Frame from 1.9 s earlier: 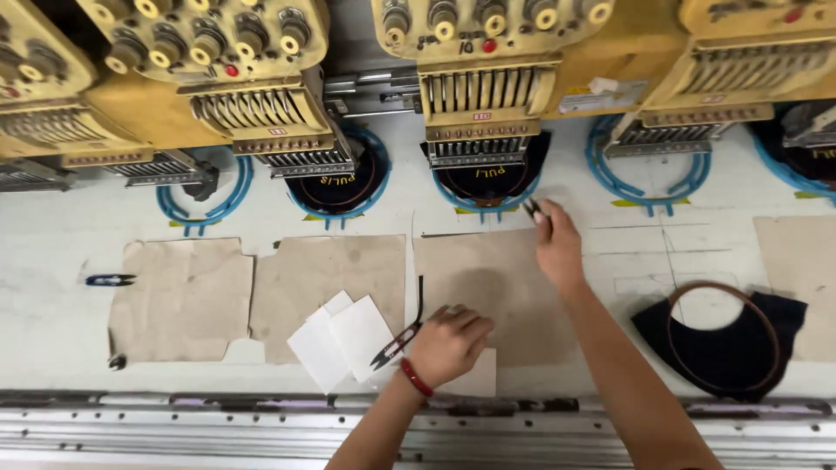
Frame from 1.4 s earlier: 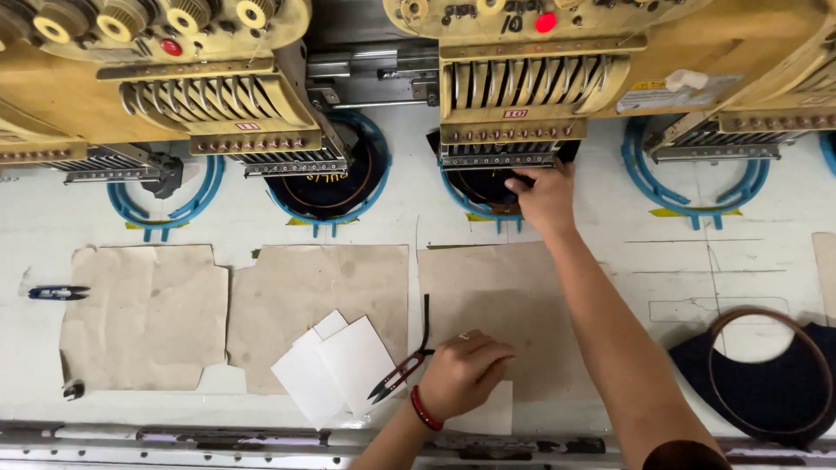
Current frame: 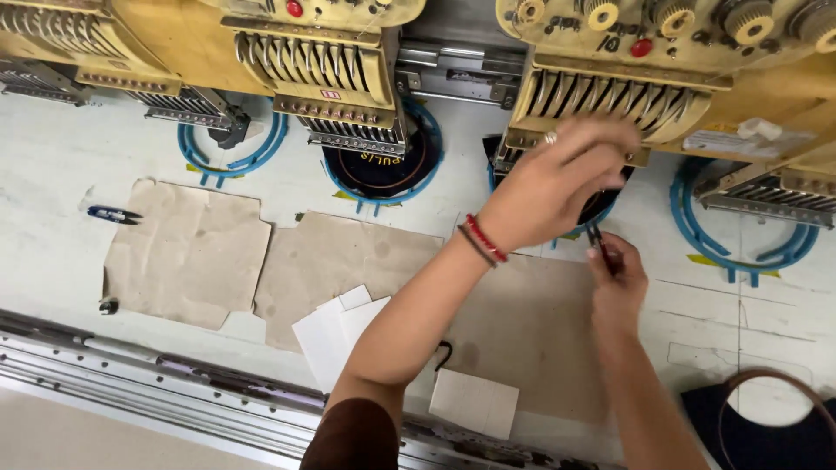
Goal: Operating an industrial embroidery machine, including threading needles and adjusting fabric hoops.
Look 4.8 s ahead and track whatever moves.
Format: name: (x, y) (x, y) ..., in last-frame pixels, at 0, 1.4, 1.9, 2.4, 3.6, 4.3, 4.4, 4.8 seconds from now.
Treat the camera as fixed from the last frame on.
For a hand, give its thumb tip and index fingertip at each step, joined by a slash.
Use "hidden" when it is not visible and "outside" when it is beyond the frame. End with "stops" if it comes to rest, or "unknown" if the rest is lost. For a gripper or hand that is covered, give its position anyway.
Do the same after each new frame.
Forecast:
red thread snips: (602, 248) (588, 289) stops
left hand: (613, 162)/(619, 166) (547, 198)/(556, 203) (554, 164)/(571, 164) (554, 160)/(573, 160) (536, 190)/(548, 188) (542, 184)/(541, 190) (543, 184)/(540, 190) (528, 218)/(534, 219)
right hand: (589, 250)/(604, 238) (581, 198)/(582, 191) (597, 153)/(593, 156) (593, 158)/(591, 161) (572, 175)/(572, 176) (569, 175)/(567, 176) (566, 175)/(564, 177) (558, 211)/(540, 208)

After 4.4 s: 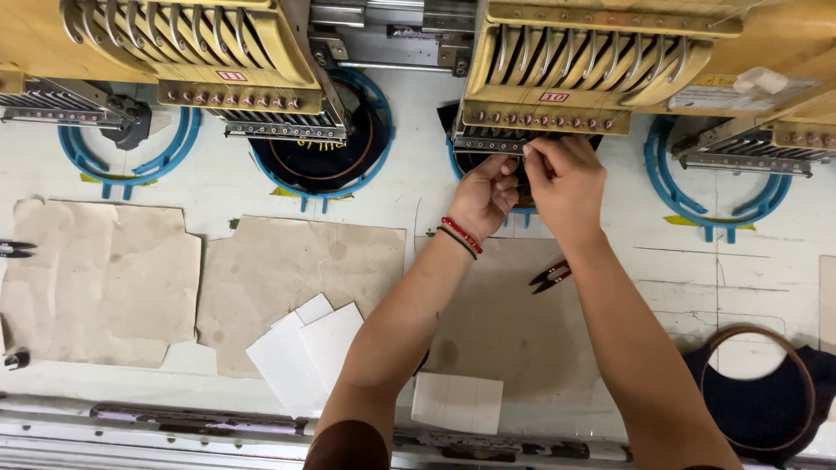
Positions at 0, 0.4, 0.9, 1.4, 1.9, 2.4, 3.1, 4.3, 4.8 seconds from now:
left hand: (507, 153)/(503, 160) (494, 193)/(500, 193) (505, 218)/(514, 188) (495, 166)/(499, 164) (496, 176)/(508, 160) stops
right hand: (531, 144)/(529, 147) (526, 186)/(506, 185) (530, 173)/(532, 172) (515, 163)/(515, 163) stops

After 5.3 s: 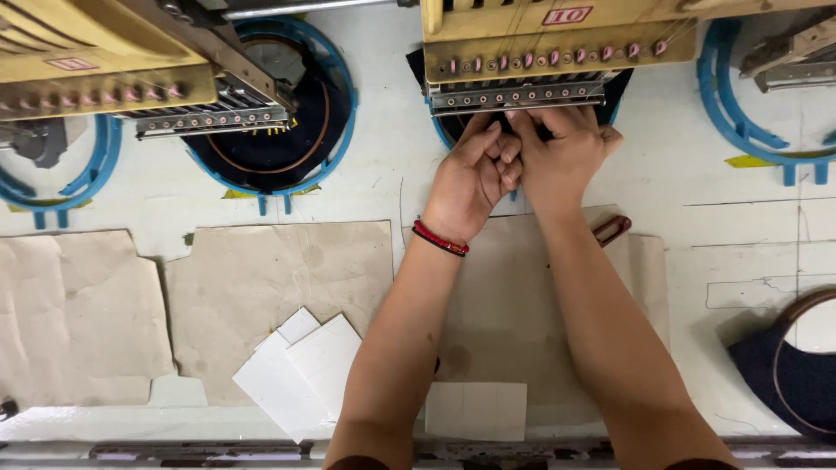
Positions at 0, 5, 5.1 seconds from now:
dark hooped fabric with yellow lettering: (503, 121) (546, 114) (545, 111)
left hand: (495, 127)/(507, 103) (526, 142)/(521, 123) (531, 146)/(527, 115)

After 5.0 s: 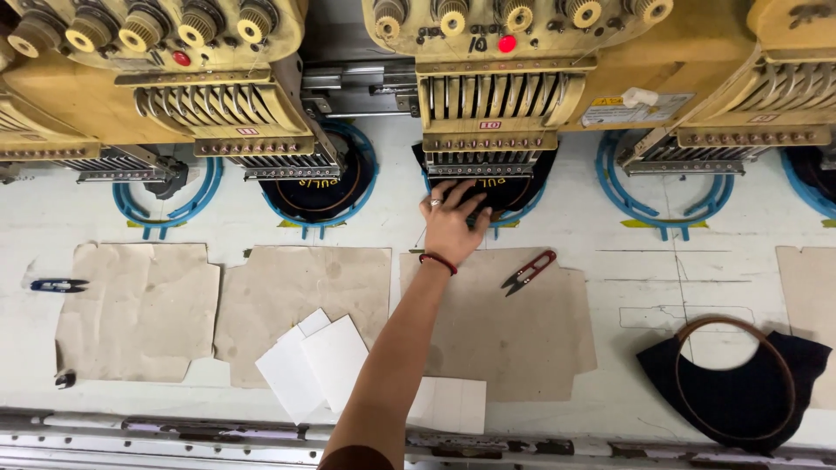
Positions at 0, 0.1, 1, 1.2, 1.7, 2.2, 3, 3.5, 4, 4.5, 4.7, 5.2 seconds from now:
red thread snips: (529, 272) (529, 272) (528, 278) (542, 246) hidden hidden hidden hidden hidden hidden hidden hidden
left hand: (488, 209)/(484, 196) (492, 211)/(488, 191) (474, 200)/(470, 185) (475, 199)/(471, 185) (476, 199)/(471, 182) (476, 200)/(472, 183) (475, 215)/(484, 225) (471, 216)/(476, 231) stops

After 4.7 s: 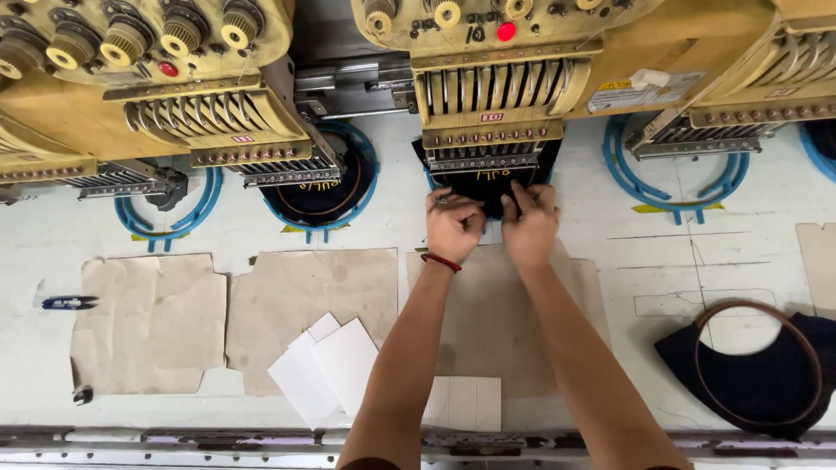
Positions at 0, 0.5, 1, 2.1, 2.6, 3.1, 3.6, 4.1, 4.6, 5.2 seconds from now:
left hand: (474, 212)/(480, 227) (472, 213)/(478, 229) (472, 212)/(479, 228) (472, 213)/(479, 227) (471, 213)/(478, 228) (471, 210)/(488, 206) stops

